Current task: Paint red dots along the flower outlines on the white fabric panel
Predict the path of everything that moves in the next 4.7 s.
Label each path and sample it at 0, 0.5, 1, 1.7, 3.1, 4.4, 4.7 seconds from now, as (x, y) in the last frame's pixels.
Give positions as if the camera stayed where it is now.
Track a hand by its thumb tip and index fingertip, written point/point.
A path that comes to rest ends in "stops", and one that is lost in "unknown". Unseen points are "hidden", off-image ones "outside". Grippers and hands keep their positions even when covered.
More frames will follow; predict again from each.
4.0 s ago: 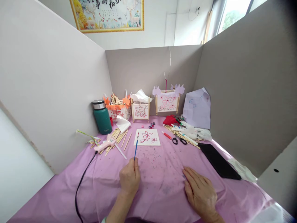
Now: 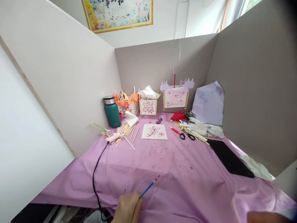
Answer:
blue paintbrush: (148, 188) (166, 162) (172, 137) (178, 154) (177, 161) (141, 138) (142, 139)
white fabric panel with red flower outlines: (155, 131) (155, 131) (155, 131) (158, 142) (160, 145) stops
left hand: (140, 202)/(144, 206) (164, 178)/(167, 187) (150, 137)/(150, 137) (146, 144)/(142, 139) (171, 168)/(170, 166) (141, 150)/(142, 153) (141, 149)/(143, 153)

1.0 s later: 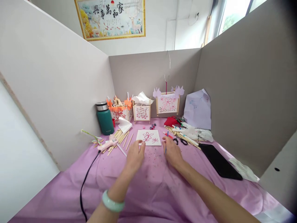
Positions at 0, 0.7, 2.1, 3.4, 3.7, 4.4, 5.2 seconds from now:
blue paintbrush: (166, 144) (172, 161) (171, 168) (135, 145) (135, 146) (139, 149) (173, 139)
white fabric panel with red flower outlines: (148, 138) (152, 149) (154, 152) stops
left hand: (144, 144)/(144, 144) (140, 152)/(136, 146) (166, 177)/(164, 175) (135, 158)/(136, 162) (135, 158)/(136, 162) (140, 159)/(143, 165) (139, 137)/(138, 140)
right hand: (163, 144)/(161, 142) (169, 159)/(167, 155) (172, 176)/(171, 158) unknown

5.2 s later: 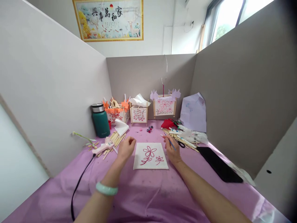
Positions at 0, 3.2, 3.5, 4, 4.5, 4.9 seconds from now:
blue paintbrush: (170, 142) (170, 138) (168, 133) (160, 128) stops
small red paint pot with open lid: (148, 131) (146, 137) stops
left hand: (135, 140)/(135, 143) (147, 137)/(145, 134) (143, 135)/(141, 135) (140, 140)/(138, 138) (138, 140)/(138, 143) (136, 143)/(138, 144)
right hand: (167, 138)/(163, 136) (166, 135)/(161, 135) (164, 132)/(163, 135) (157, 127)/(158, 131) stops

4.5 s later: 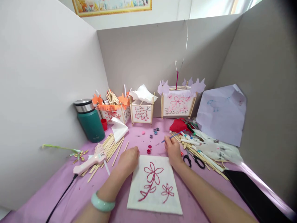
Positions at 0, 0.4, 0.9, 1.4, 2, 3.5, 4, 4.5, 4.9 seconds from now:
blue paintbrush: (169, 138) (171, 140) (169, 139) (171, 138) (174, 139) (170, 141) (173, 143) (171, 141) (180, 155)
left hand: (138, 152)/(137, 154) (134, 156)/(138, 157) (133, 157)/(137, 157) (135, 154)/(137, 155) (147, 146)/(147, 145) (136, 157)/(137, 156) (134, 154)/(135, 154) (134, 150)/(136, 148) (135, 153)/(137, 154)
right hand: (165, 136)/(166, 143) (166, 138)/(164, 140) (162, 134)/(161, 132) (167, 135)/(164, 139) (171, 134)/(167, 139) (165, 138)/(163, 143) (168, 139)/(166, 142) (168, 138)/(164, 141) (178, 150)/(173, 153)

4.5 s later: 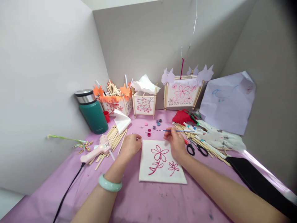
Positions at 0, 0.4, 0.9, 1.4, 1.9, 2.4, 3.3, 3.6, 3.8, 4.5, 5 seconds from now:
blue paintbrush: (176, 131) (186, 144) (182, 140) (164, 121) (161, 125) (159, 126) (159, 125) (159, 124) (160, 124) (174, 123) (180, 131)
white fabric panel with red flower outlines: (161, 160) (161, 160) (158, 155) stops
right hand: (173, 127)/(168, 131) (184, 139)/(178, 142) (179, 135)/(174, 138) (159, 120)/(158, 124) (155, 127)/(154, 131) (153, 128)/(153, 132) (154, 127)/(154, 131) (154, 127)/(154, 131) (154, 126)/(154, 130) (171, 122)/(169, 126) (178, 128)/(176, 134)

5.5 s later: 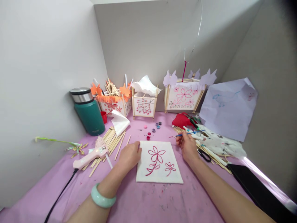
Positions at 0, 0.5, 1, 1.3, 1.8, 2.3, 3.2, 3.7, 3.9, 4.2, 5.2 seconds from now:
blue paintbrush: (184, 134) (183, 136) (183, 139) (180, 133) (177, 134) (180, 135) stops
left hand: (139, 148)/(140, 145) (139, 146)/(141, 142) (137, 145)/(140, 141) (138, 147)/(140, 142) (139, 146)/(141, 143) (140, 147)/(141, 144) (139, 147)/(141, 144) (140, 148)/(141, 147) (139, 148)/(141, 146) (138, 146)/(141, 142) (154, 149)/(152, 155)
right hand: (183, 130)/(180, 134) (179, 133)/(177, 137) (179, 135)/(176, 139) (176, 133)/(173, 137) (175, 131)/(174, 138) (175, 135)/(171, 139) stops

